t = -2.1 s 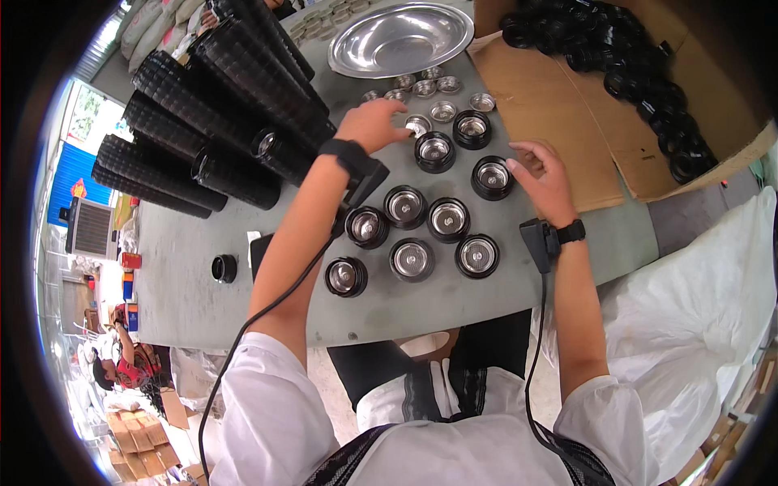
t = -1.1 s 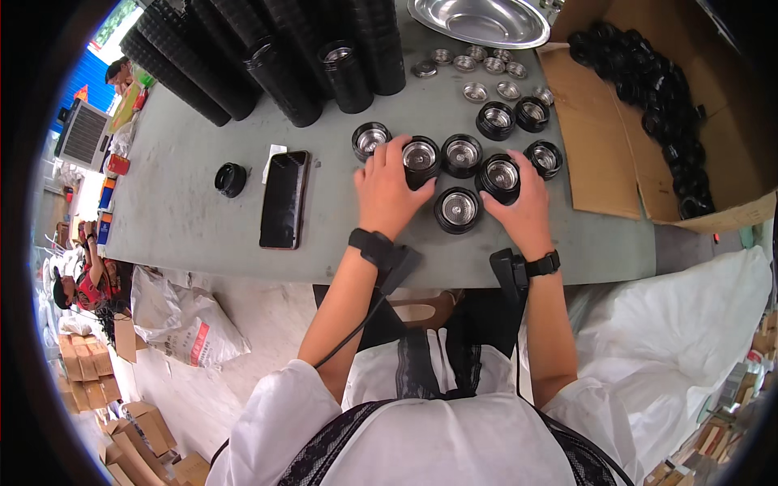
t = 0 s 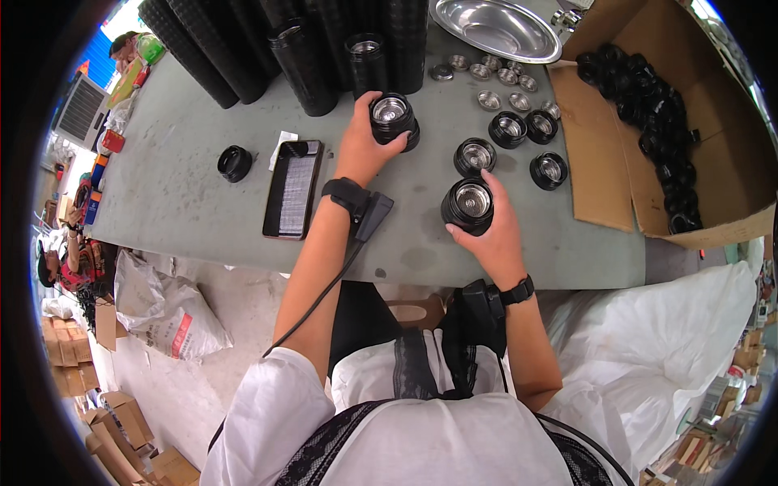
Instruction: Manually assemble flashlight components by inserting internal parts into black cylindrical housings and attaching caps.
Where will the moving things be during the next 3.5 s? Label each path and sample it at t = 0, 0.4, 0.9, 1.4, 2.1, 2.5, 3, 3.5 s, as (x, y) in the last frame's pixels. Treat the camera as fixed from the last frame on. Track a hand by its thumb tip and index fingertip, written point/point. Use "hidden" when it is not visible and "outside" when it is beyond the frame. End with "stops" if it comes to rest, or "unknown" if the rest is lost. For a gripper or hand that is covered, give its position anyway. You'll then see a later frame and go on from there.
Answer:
black housing with metal insert: (390, 115) (406, 117) (489, 143) (519, 95) (492, 118) (355, 13) (358, 14) (352, 5)
black housing with metal insert: (470, 203) (486, 197) (558, 159) (569, 112) (545, 123) (544, 127) (542, 127) (423, 55)
left hand: (405, 136)/(379, 94) (418, 144)/(399, 96) (490, 177)/(483, 117) (524, 136)/(503, 78) (491, 156)/(473, 110) (391, 51)/(347, 33) (379, 58)/(335, 48) (242, 177)/(236, 167)
right hand: (452, 228)/(485, 172) (463, 220)/(509, 166) (535, 171)/(567, 154) (544, 122)/(571, 111) (524, 141)/(548, 123) (524, 147)/(548, 124) (523, 147)/(545, 125) (389, 105)/(410, 61)

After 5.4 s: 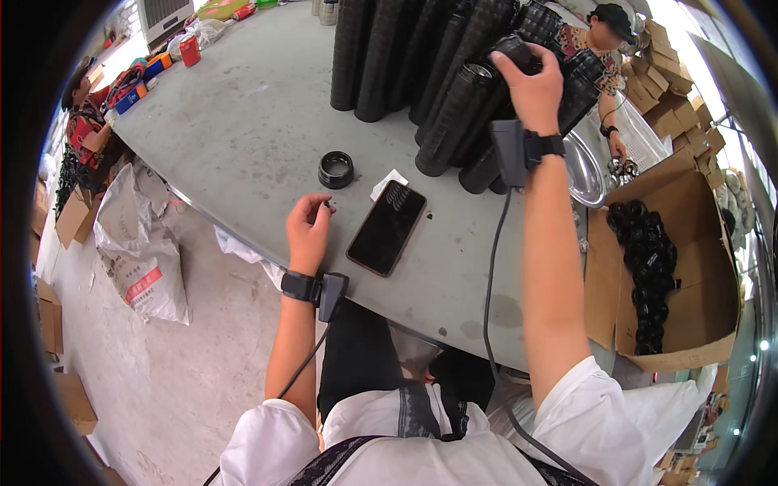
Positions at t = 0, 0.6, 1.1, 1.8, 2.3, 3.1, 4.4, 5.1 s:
black housing with metal insert: (515, 55) (546, 98) (540, 98) (485, 68) (482, 67) hidden hidden hidden
left hand: (322, 207)/(328, 200) (322, 208)/(328, 200) (323, 208)/(329, 200) (326, 206)/(331, 198) (323, 207)/(329, 201) (517, 235)/(521, 222) (636, 203)/(628, 210) (639, 211)/(640, 211)
right hand: (494, 56)/(523, 49) (526, 99)/(546, 90) (524, 106)/(550, 94) (470, 78)/(493, 59) (584, 165)/(587, 161) (568, 248)/(571, 246) (670, 274)/(665, 274) (680, 278)/(676, 285)

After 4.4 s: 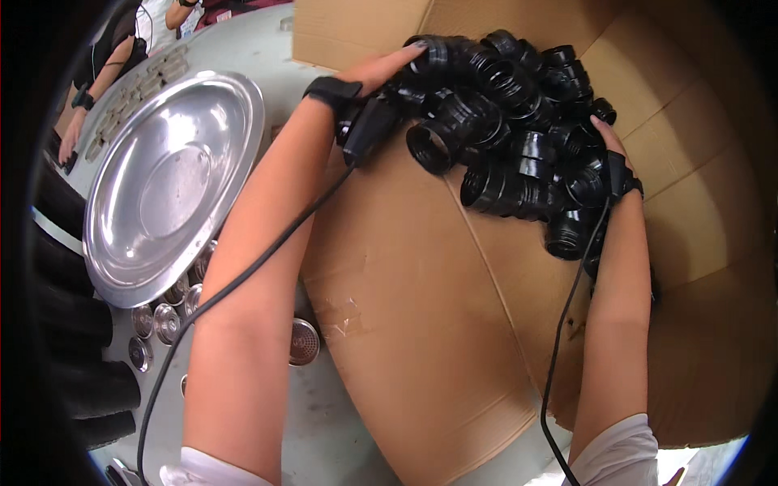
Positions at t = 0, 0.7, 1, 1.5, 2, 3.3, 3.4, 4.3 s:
pile of black plastic rings: (517, 122) (506, 152) (510, 160) (515, 171) (517, 170) (546, 232) (533, 253) (533, 253)
black threaded ring housing: hidden hidden hidden hidden (110, 60) (110, 60) (110, 60) (671, 315)
left hand: (421, 46)/(425, 69) (438, 57)/(446, 53) (447, 87)/(449, 95) (446, 101)/(457, 99) (440, 91)/(446, 92) (391, 146)/(388, 131) (400, 146)/(397, 124) outside
right hand: (595, 118)/(582, 118) (614, 110)/(609, 121) (586, 105)/(571, 97) (524, 30)/(492, 23) (594, 98)/(555, 89) (487, 90)/(484, 61) (335, 163)/(330, 101) outside/(712, 362)

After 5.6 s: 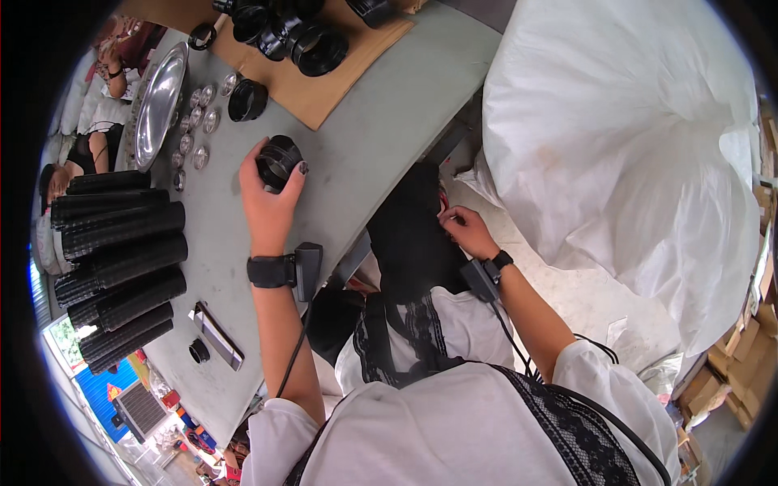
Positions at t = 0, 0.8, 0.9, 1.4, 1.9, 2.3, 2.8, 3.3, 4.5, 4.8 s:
black threaded ring housing: (278, 163) (305, 222) (311, 240) (278, 282) (256, 323) (240, 324) (239, 288) (240, 245) (200, 377) (208, 374)
perforated metal insert: hidden (313, 218) (331, 236) (303, 260) (280, 282) (264, 297) (258, 251) (259, 217) (285, 165) (282, 164)
left hand: (296, 168)/(263, 140) (245, 282)/(276, 193) (249, 301)/(277, 208) (246, 328)/(234, 248) (214, 358)/(217, 283) (206, 345)/(214, 299) (215, 303)/(232, 285) (223, 256)/(243, 247) (211, 374)/(203, 375) (216, 373)/(206, 375)
right hand: (440, 224)/(440, 223) (349, 248)/(331, 195) (307, 271)/(275, 210) (302, 301)/(261, 282) (296, 342)/(257, 337) (247, 332)/(220, 317) (232, 280)/(217, 273) (246, 236)/(233, 222) (316, 190)/(295, 168) (318, 189)/(294, 168)

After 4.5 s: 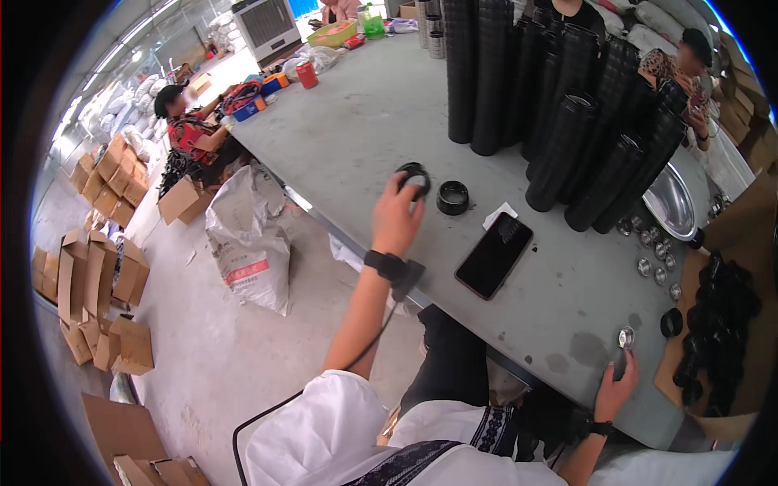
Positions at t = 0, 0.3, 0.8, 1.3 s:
left hand: (420, 204)/(419, 190) (403, 198)/(400, 180) (452, 272)/(452, 257) (445, 279)/(446, 261)

